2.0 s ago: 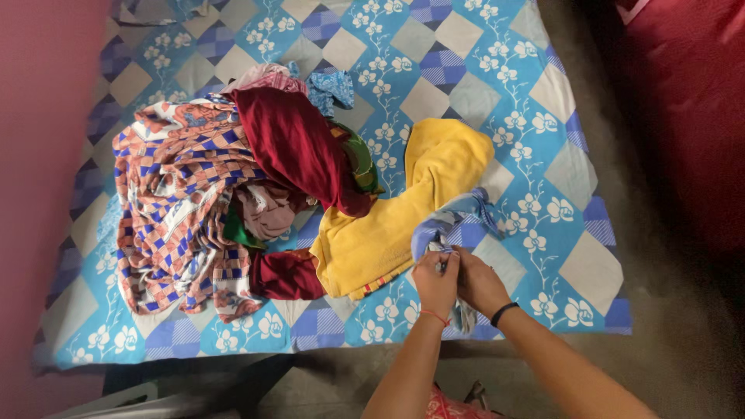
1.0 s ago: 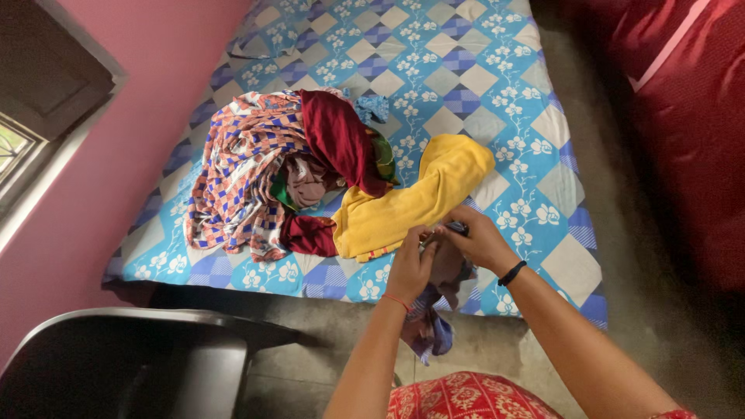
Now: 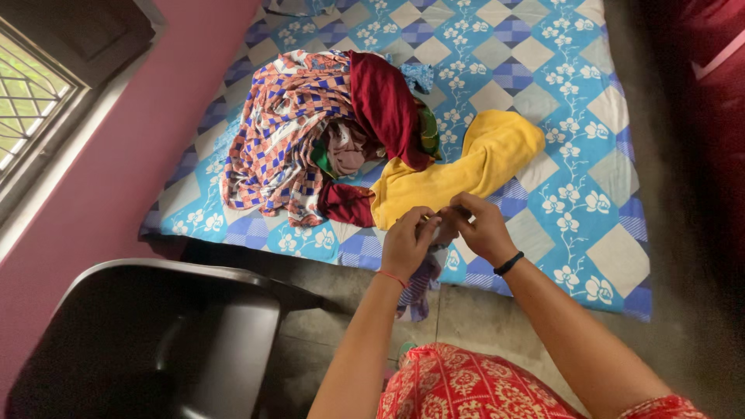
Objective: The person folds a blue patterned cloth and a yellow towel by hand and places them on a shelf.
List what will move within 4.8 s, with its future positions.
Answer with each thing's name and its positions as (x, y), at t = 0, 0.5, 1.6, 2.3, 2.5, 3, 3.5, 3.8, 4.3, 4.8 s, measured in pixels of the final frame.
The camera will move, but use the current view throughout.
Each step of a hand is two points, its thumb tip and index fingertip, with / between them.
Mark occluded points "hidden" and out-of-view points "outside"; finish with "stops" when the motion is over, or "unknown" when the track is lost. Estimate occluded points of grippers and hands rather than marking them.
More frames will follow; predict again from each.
blue patterned cloth: (426, 274) (450, 259) (441, 260) (454, 283) (458, 296) (488, 277) (498, 262) (502, 273) (457, 308) (449, 267)
left hand: (437, 220)/(431, 216) (442, 216)/(440, 214) (423, 224)/(419, 224) (437, 240)/(439, 231) (438, 247)/(436, 241) (455, 267)/(457, 255) (435, 264)/(425, 257) (369, 267)/(367, 258) (452, 254)/(443, 249) (351, 248)/(360, 250)
right hand: (448, 213)/(452, 209) (459, 209)/(461, 203) (482, 182)/(490, 182) (450, 257)/(444, 232) (459, 243)/(450, 232) (493, 225)/(483, 224) (564, 178)/(559, 173) (570, 178)/(566, 173) (468, 249)/(468, 241) (518, 171)/(509, 173)

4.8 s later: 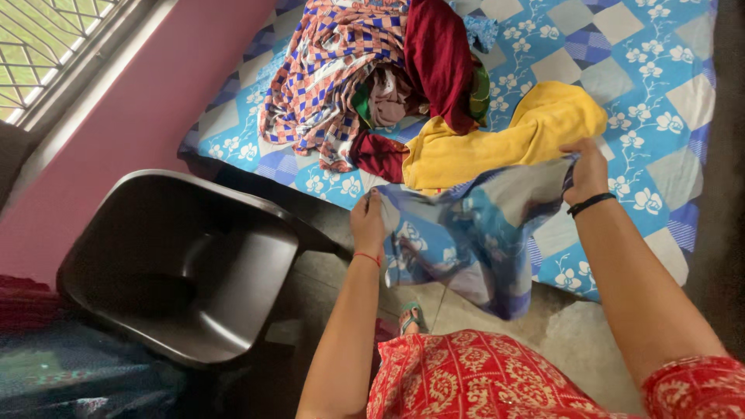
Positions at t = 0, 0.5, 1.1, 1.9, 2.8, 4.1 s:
blue patterned cloth: (471, 230) (438, 244) (408, 267) (455, 256) (464, 254) (467, 309)
left hand: (377, 193)/(385, 198) (423, 235)/(428, 240) (407, 245)/(405, 232) (415, 309)/(417, 305) (381, 237)/(380, 234) (458, 264)/(451, 239)
right hand: (569, 144)/(559, 145) (463, 226)/(459, 219) (428, 254)/(427, 241) (512, 205)/(508, 198) (535, 193)/(540, 181) (504, 274)/(490, 229)

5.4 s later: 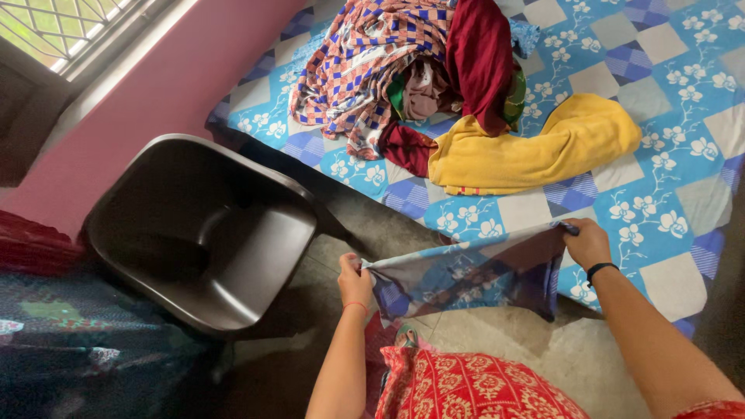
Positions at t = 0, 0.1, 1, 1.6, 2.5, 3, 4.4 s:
blue patterned cloth: (468, 275) (469, 275) (464, 259) (462, 235) (408, 176) (424, 248) (441, 230)
left hand: (365, 267)/(358, 257) (368, 265)/(364, 258) (350, 243)/(352, 251) (329, 224)/(334, 219) (422, 218)/(412, 192) (365, 238)/(377, 218) (398, 210)/(405, 200)
right hand: (565, 233)/(561, 219) (559, 235)/(557, 220) (573, 226)/(574, 218) (595, 211)/(592, 201) (430, 210)/(429, 190) (451, 220)/(449, 208) (573, 221)/(523, 229)

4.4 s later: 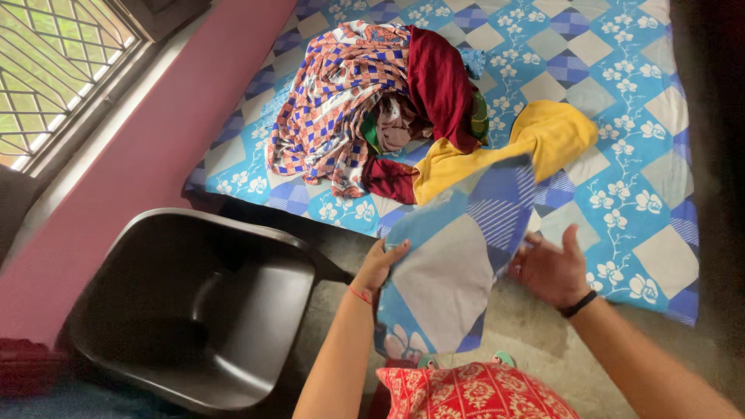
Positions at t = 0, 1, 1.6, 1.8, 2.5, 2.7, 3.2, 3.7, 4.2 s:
blue patterned cloth: (452, 256) (446, 239) (451, 261) (450, 259) (458, 258) (465, 261) (445, 254) (437, 251) (427, 253)
left hand: (406, 245)/(409, 233) (385, 234)/(389, 222) (383, 263)/(407, 255) (392, 271)/(382, 263) (398, 243)/(388, 233) (406, 246)/(404, 234) (383, 226)/(390, 217) (401, 229)/(394, 229) (387, 237)/(375, 243)
right hand: (576, 223)/(533, 241) (505, 231)/(499, 217) (498, 229)/(510, 224) (496, 229)/(511, 221) (515, 228)/(527, 218) (519, 227)/(532, 218) (524, 233)/(521, 224) (505, 230)/(490, 229) (489, 221)/(486, 226)

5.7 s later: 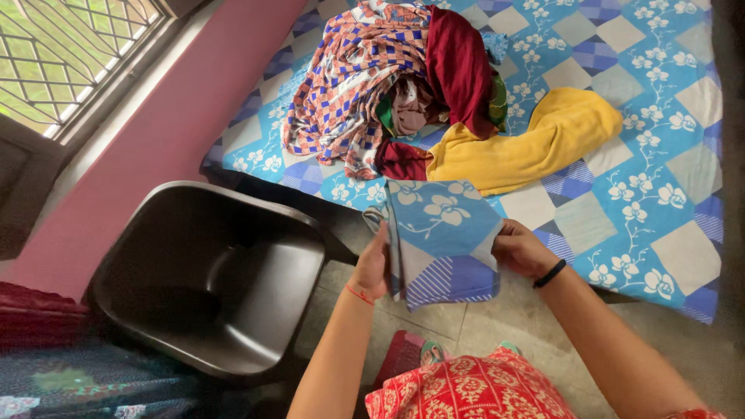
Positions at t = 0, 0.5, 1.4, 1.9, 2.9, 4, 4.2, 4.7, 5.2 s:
blue patterned cloth: (442, 242) (444, 250) (443, 243) (469, 232) (581, 328) outside hidden hidden hidden
left hand: (379, 226)/(414, 228) (438, 248)/(449, 239) (385, 227)/(410, 219) (415, 228)/(440, 207) (528, 320)/(534, 312) outside unknown
right hand: (488, 241)/(476, 232) (461, 219)/(439, 217) (497, 209)/(474, 212) (415, 249)/(415, 216) (631, 363)/(638, 337) unknown

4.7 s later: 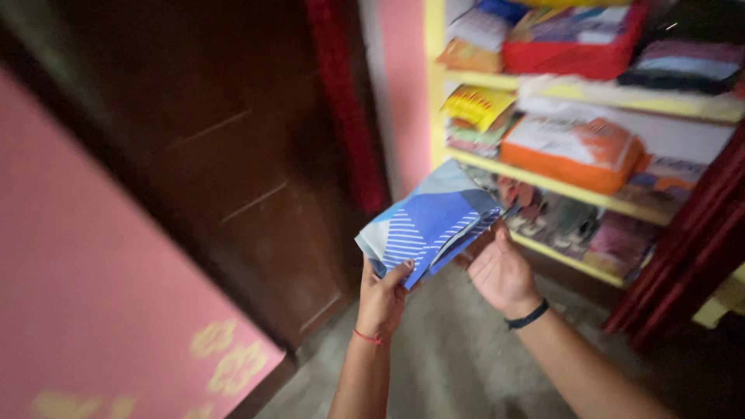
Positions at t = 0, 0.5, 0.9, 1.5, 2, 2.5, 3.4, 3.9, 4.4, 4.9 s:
blue patterned cloth: (428, 223) (531, 114) (544, 74) outside outside outside outside outside outside hidden
left hand: (407, 262)/(390, 234) (495, 134)/(493, 123) (480, 73)/(504, 75) (500, 6)/(502, 1) outside outside outside outside outside (666, 116)/(704, 77)
right hand: (503, 232)/(476, 206) (575, 117)/(570, 110) (580, 78)/(576, 65) outside outside outside outside outside outside (655, 125)/(700, 85)

